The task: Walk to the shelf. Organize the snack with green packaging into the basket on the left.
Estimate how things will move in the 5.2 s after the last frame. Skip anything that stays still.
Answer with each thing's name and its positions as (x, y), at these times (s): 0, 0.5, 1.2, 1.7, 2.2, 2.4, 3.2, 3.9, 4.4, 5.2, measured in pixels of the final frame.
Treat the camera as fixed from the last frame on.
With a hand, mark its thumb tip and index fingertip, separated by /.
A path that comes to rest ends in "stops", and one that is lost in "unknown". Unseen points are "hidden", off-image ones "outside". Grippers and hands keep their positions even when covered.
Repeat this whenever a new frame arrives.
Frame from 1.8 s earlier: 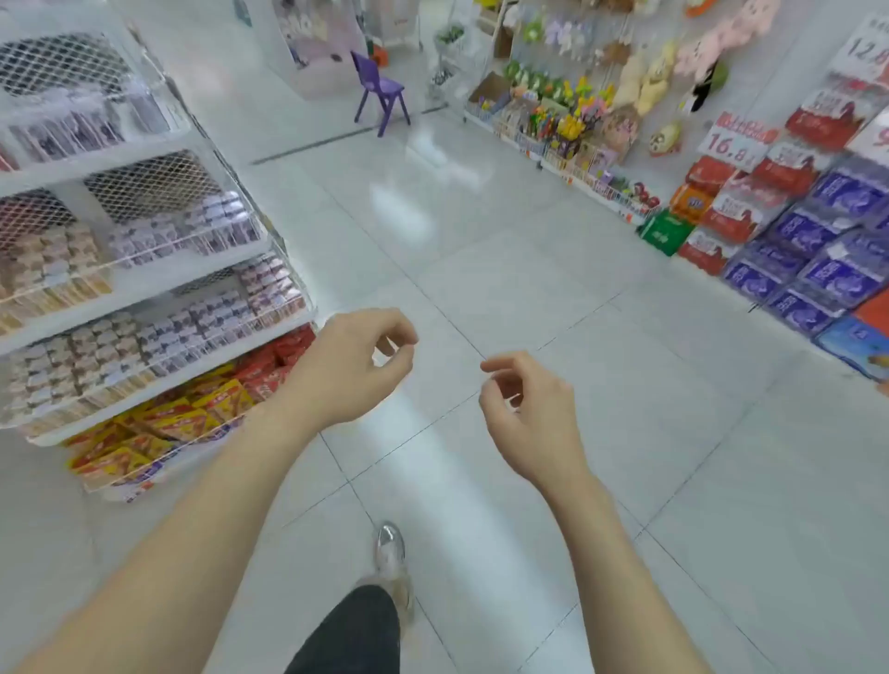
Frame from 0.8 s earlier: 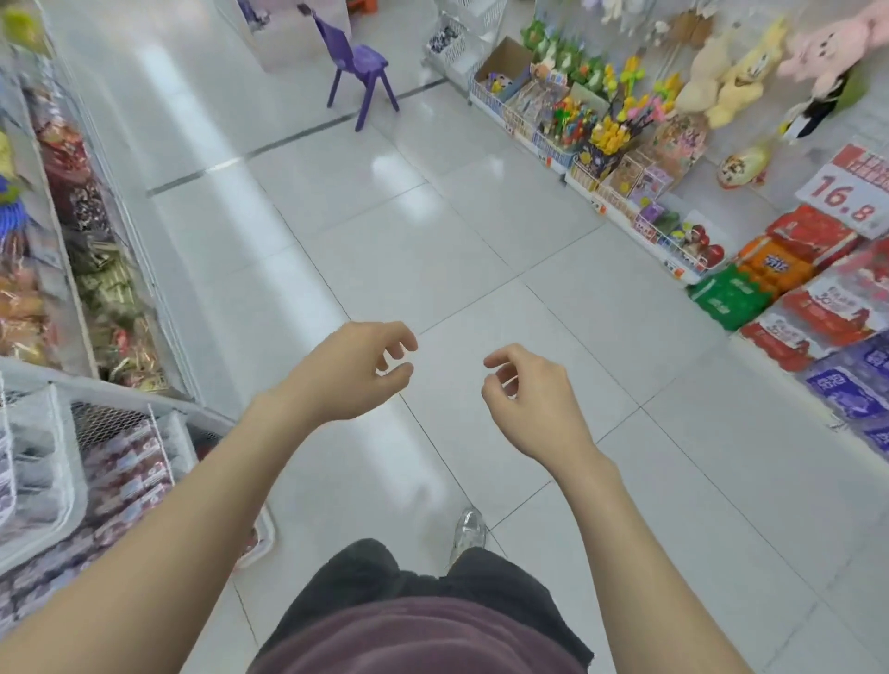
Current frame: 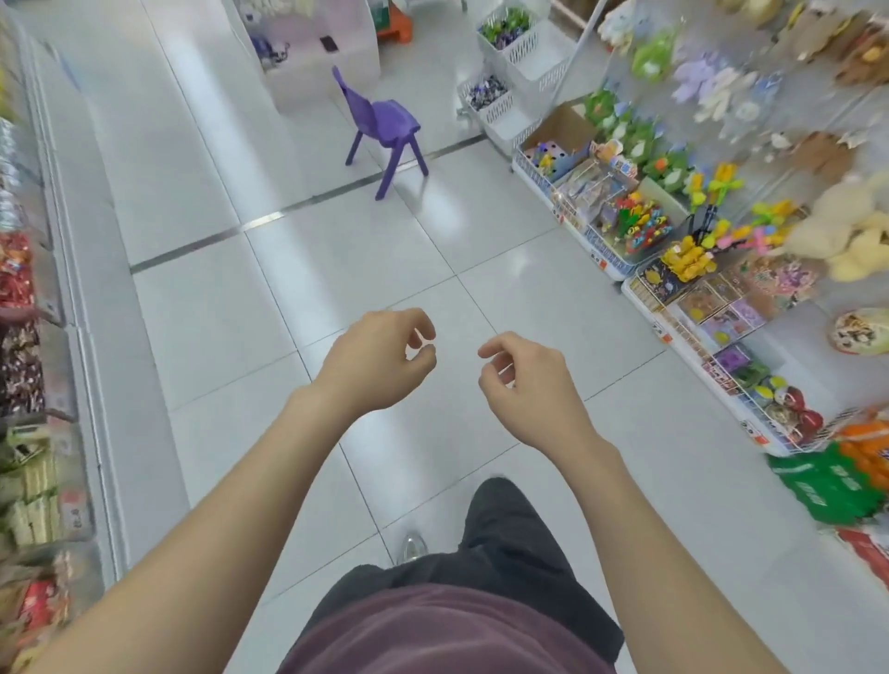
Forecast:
left hand: (428, 348)/(433, 340) (486, 77)/(486, 82) outside outside outside outside (503, 14)/(506, 10) (490, 17)/(493, 17) (504, 21)/(516, 19) (504, 27)/(510, 26)
right hand: (491, 369)/(481, 358) (532, 98)/(524, 96) outside outside outside outside (508, 20)/(509, 19) (503, 18)/(504, 18) (502, 31)/(515, 25) (504, 33)/(511, 34)

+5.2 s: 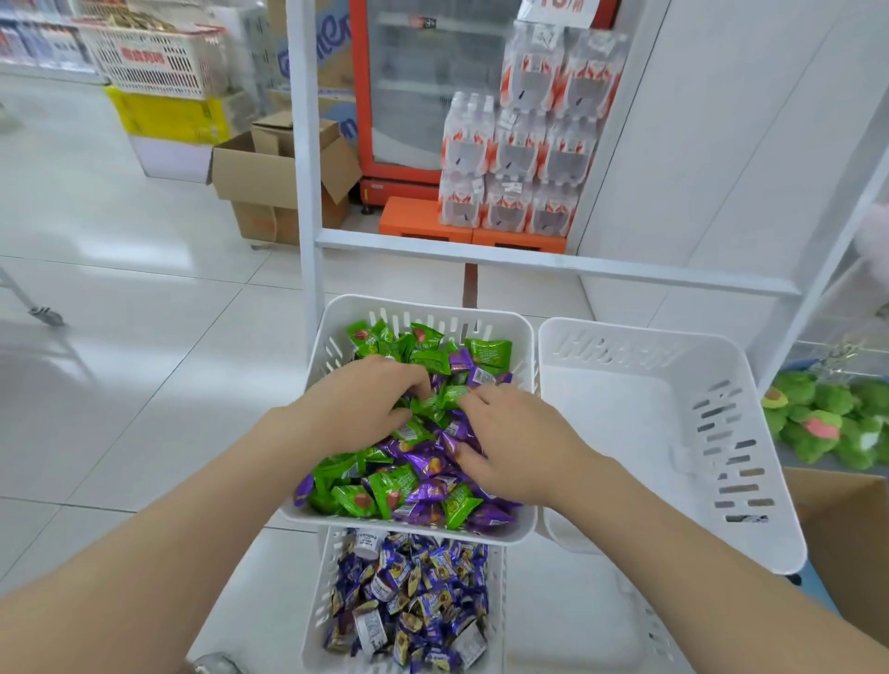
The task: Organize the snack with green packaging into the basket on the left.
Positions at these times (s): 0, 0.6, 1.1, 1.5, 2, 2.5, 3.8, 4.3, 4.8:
green snack packet: (489, 354) (447, 355) (422, 356) hidden hidden hidden hidden hidden hidden
left hand: (413, 409)/(429, 392) (430, 421)/(419, 373) (378, 390)/(368, 333) (409, 430)/(427, 360) (385, 471)/(374, 421) (372, 481)/(368, 400) (368, 454)/(374, 426) (390, 458)/(372, 427) (394, 455)/(367, 404)
right hand: (455, 441)/(468, 420) (460, 355)/(457, 333) (421, 375)/(418, 326) (438, 364)/(428, 340) (379, 364)/(360, 336) (363, 365)/(379, 372) (427, 341)/(415, 342) (415, 399)/(405, 363) (380, 388)/(371, 367)

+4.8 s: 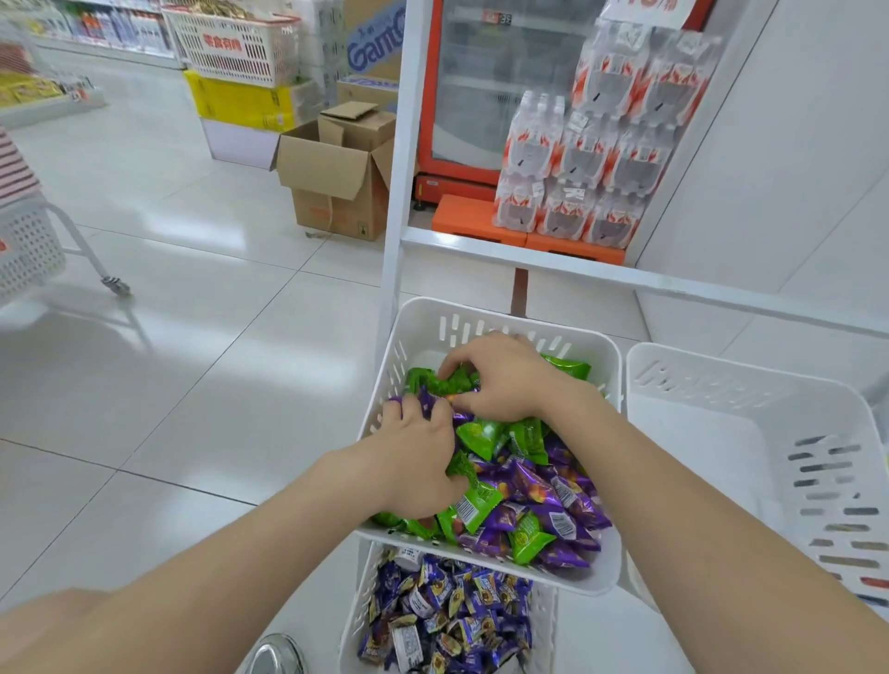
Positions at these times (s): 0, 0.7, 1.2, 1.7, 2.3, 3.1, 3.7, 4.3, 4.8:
purple snack packet: hidden hidden hidden hidden hidden hidden (499, 375) (482, 373) (470, 371)
left hand: (465, 477)/(435, 416) (503, 488)/(461, 425) (488, 503)/(460, 426) (463, 486)/(436, 471) (443, 409)/(477, 358) (477, 422)/(458, 439) (477, 397)/(450, 388) (479, 400)/(486, 382) (475, 405)/(445, 390)
right hand: (449, 400)/(438, 375) (494, 401)/(472, 348) (493, 380)/(476, 346) (457, 376)/(437, 331) (497, 396)/(495, 378) (529, 391)/(518, 395) (530, 381)/(505, 351) (517, 391)/(497, 374) (486, 385)/(489, 382)

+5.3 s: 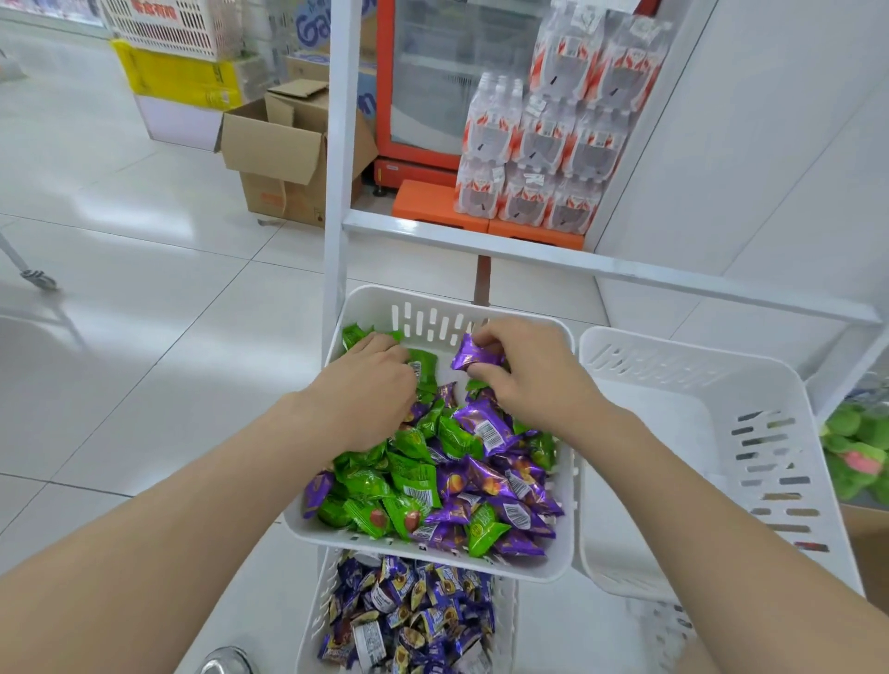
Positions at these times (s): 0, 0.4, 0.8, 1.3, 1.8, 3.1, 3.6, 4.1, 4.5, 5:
purple snack packet: (475, 354) (507, 422) hidden hidden hidden hidden hidden hidden hidden hidden
left hand: (412, 392)/(403, 394) (447, 382)/(436, 401) (459, 398)/(451, 404) (416, 411)/(435, 405) (412, 368)/(439, 366) (447, 434)/(482, 407) (457, 440)/(453, 413) (382, 346)/(403, 338) (438, 381)/(440, 360) (435, 335)/(441, 340)
right hand: (470, 366)/(476, 350) (512, 425)/(496, 405) (493, 394)/(492, 367) (492, 404)/(474, 378) (461, 417)/(445, 375) (533, 564)/(517, 491) (498, 356)/(514, 393) (470, 382)/(453, 347) (467, 393)/(463, 367) (502, 354)/(491, 344)

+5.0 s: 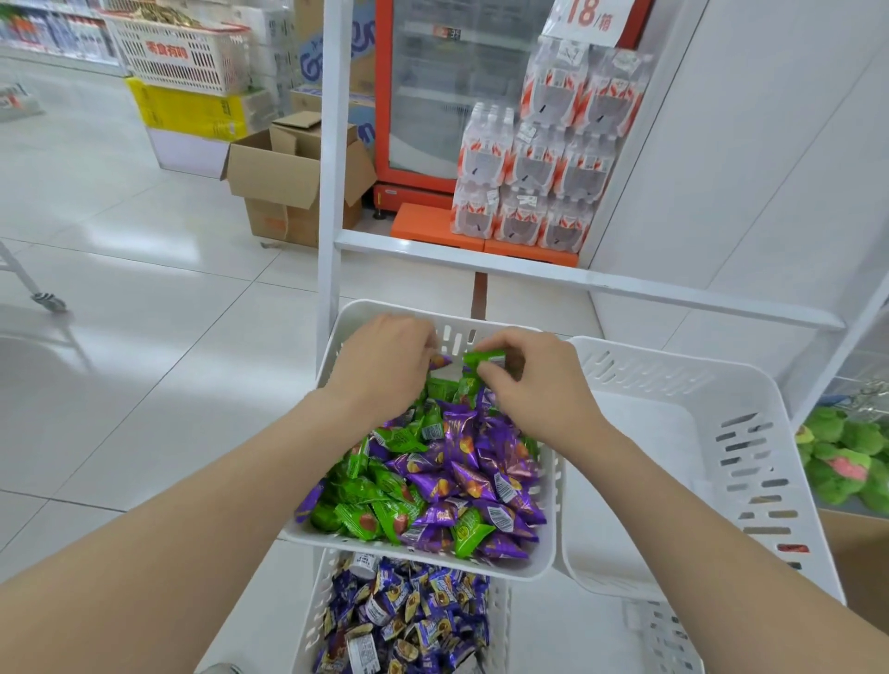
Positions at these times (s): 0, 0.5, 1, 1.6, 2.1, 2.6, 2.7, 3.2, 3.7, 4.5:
purple snack packet with barcode: (439, 360) (453, 499) stops
green snack packet: (483, 359) (429, 366) hidden hidden hidden hidden hidden hidden hidden hidden
green snack packet: hidden hidden (516, 397) (499, 360) (483, 350) (468, 342) (447, 361) hidden hidden hidden
left hand: (423, 345)/(429, 350) (463, 476)/(461, 431) (426, 395)/(486, 372) (424, 382)/(415, 378) (440, 411)/(477, 399) (453, 401)/(420, 395) (459, 384)/(410, 388) (465, 399)/(454, 404) (482, 386)/(494, 379) (495, 399)/(495, 390)
right hand: (486, 362)/(475, 353) (446, 337)/(460, 336) (542, 394)/(515, 379) (508, 363)/(506, 354) (521, 385)/(500, 380) (481, 345)/(475, 343) (473, 353)/(456, 334) (493, 404)/(505, 401) (538, 385)/(519, 367) (532, 373)/(531, 364)

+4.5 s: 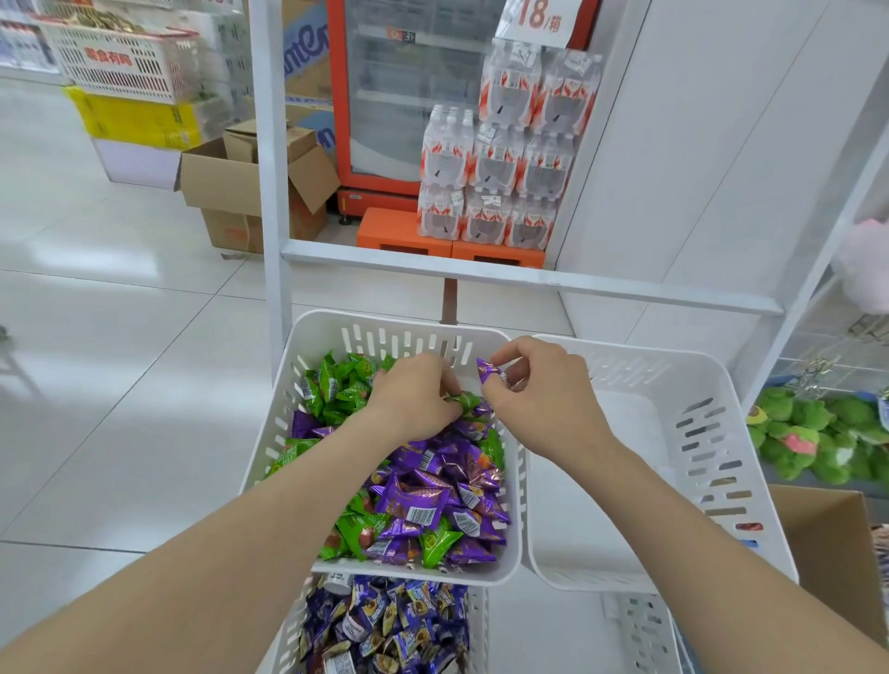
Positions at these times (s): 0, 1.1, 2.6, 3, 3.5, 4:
left hand: (458, 403)/(458, 393) (414, 385)/(402, 377) (375, 390)/(426, 371) (384, 376)/(388, 371) (407, 393)/(451, 378) (495, 504)/(463, 403)
right hand: (490, 374)/(490, 366) (458, 404)/(455, 380) (399, 423)/(414, 381) (414, 423)/(427, 400) (429, 442)/(420, 421) (493, 460)/(482, 425)

